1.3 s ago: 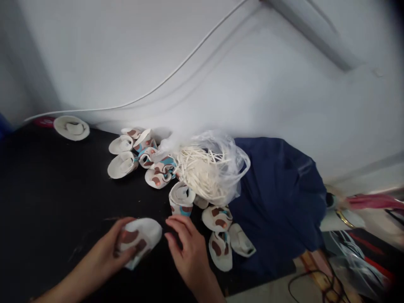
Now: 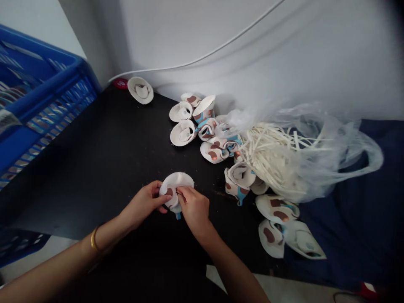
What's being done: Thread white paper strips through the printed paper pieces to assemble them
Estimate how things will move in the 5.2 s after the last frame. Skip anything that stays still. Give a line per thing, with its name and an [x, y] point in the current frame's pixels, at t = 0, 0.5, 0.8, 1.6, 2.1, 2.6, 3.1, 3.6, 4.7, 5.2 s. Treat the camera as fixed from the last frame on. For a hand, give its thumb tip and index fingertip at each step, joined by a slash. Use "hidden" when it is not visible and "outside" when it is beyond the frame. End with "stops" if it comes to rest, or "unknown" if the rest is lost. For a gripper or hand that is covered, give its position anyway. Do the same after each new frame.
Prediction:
white, brown and blue printed shoe-shaped piece: [176, 190] [176, 196] [176, 193] [174, 191] [175, 192] [175, 192] [178, 190] [180, 183] [173, 196] [178, 204]
flat white strip: [178, 194] [178, 202] [176, 197] [176, 194] [178, 196] [178, 196] hidden hidden [180, 183] [189, 184]
thin metal threading needle: hidden hidden hidden hidden [181, 198] [181, 197] hidden hidden [180, 214] [187, 197]
left hand: [175, 195]/[171, 192] [175, 201]/[173, 202] [177, 196]/[175, 198] [175, 194]/[175, 192] [175, 195]/[175, 192] [175, 195]/[175, 193] [176, 192]/[176, 198] [173, 187]/[177, 185] [164, 198]/[174, 197] [172, 210]/[178, 209]
right hand: [180, 194]/[174, 192] [181, 202]/[178, 205] [180, 197]/[177, 201] [188, 196]/[186, 190] [187, 204]/[182, 206] [185, 199]/[180, 207] [187, 202]/[182, 204] [181, 190]/[175, 190] [183, 215]/[177, 208] [179, 200]/[177, 200]

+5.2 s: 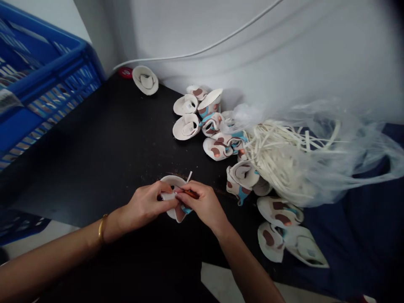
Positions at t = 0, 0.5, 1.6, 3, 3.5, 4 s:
white, brown and blue printed shoe-shaped piece: [176, 198] [177, 214] [179, 205] [170, 186] [169, 189] [167, 190]
flat white strip: [189, 178] [182, 181] hidden [188, 190] [186, 185] [185, 203]
left hand: [170, 203]/[176, 203] [168, 224]/[176, 223] [168, 213]/[180, 213] [173, 194]/[175, 190] [172, 196]/[174, 191] [164, 199]/[163, 195]
right hand: [177, 194]/[175, 194] [203, 176]/[199, 180] unknown

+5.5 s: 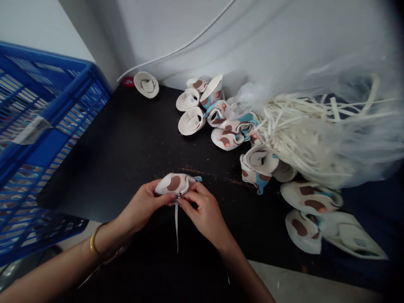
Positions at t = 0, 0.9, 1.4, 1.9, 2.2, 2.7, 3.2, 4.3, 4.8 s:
white, brown and blue printed shoe-shaped piece: [175, 185] [174, 181] [173, 180] [173, 178] [168, 171] [181, 189] [179, 190] [177, 185] [176, 185]
flat white strip: [177, 221] [182, 214] [180, 206] [177, 201] [175, 198] [179, 223] [190, 220] [179, 195] [178, 196]
left hand: [179, 194]/[178, 187] [177, 186]/[172, 182] [174, 187]/[172, 183] [173, 192]/[180, 194] [172, 178]/[171, 177] [185, 187]/[185, 187] [182, 189]/[182, 190] [177, 191]/[180, 182] [178, 190]/[178, 184]
right hand: [179, 199]/[176, 201] [187, 198]/[179, 196] [186, 199]/[179, 203] [179, 194]/[176, 203] [188, 194]/[181, 201] [190, 188]/[186, 192] [191, 185]/[191, 191] [180, 200]/[182, 214] [181, 200]/[183, 213]

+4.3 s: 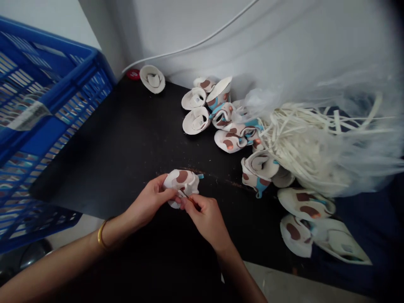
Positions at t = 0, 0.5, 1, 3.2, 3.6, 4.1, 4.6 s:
white, brown and blue printed shoe-shaped piece: [181, 184] [180, 184] [178, 180] [175, 174] [180, 176] [166, 160] [179, 177]
flat white strip: [182, 194] [181, 195] [181, 201] [177, 194] [175, 196] [166, 175] [179, 193]
thin metal threading needle: [186, 196] [185, 196] [183, 193] hidden hidden hidden [363, 152]
left hand: [181, 190]/[184, 181] [182, 189]/[182, 183] [178, 186]/[177, 182] [172, 186]/[173, 188] [174, 190]/[178, 191] [163, 171]/[158, 176] [178, 184]/[174, 183]
right hand: [183, 199]/[184, 213] [184, 199]/[185, 212] [184, 196]/[181, 201] [176, 186]/[175, 196] [181, 187]/[181, 199] [232, 188]/[225, 197] [347, 157]/[354, 165]

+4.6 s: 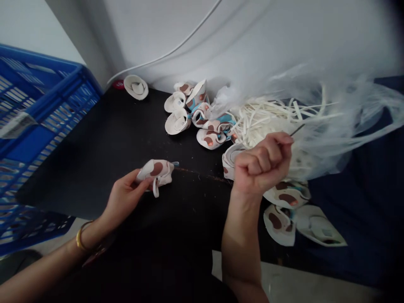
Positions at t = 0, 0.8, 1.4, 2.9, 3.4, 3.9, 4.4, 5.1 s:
white, brown and blue printed shoe-shaped piece: [156, 173] [163, 189] [161, 191] [155, 185] [154, 182] [160, 178] [153, 175] [149, 171]
flat white strip: [156, 187] [165, 189] [169, 173] [157, 190] [158, 186] [166, 179] [159, 179] [154, 175]
thin metal threading needle: [295, 131] [173, 178] [176, 155] hidden [171, 177] hidden hidden [168, 189]
right hand: [286, 137]/[291, 143] [164, 192]/[166, 193] [173, 163]/[173, 167] [166, 183]/[168, 188] [156, 184]/[158, 188] [168, 183]/[170, 183] [159, 181]/[163, 183] [166, 195]/[161, 190]

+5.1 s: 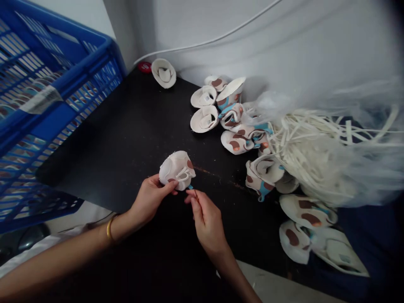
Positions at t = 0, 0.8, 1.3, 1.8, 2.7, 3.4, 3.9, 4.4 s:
flat white strip: [182, 176] [183, 180] [182, 181] [187, 184] hidden hidden [184, 180] [183, 176]
thin metal threading needle: [195, 193] [183, 191] [183, 193] [182, 190] hidden hidden [187, 187] [187, 177]
left hand: [180, 182]/[177, 184] [179, 184]/[174, 190] [178, 186]/[175, 188] [176, 187]/[180, 187] [169, 181]/[176, 182] [167, 181]/[173, 181] [176, 185]/[177, 184] [180, 184]/[178, 184]
right hand: [195, 199]/[187, 192] [187, 198]/[178, 193] [187, 199]/[178, 197] [186, 198]/[181, 200] [177, 184]/[172, 194] [173, 184]/[170, 187] [186, 188]/[180, 192] [188, 183]/[186, 183]

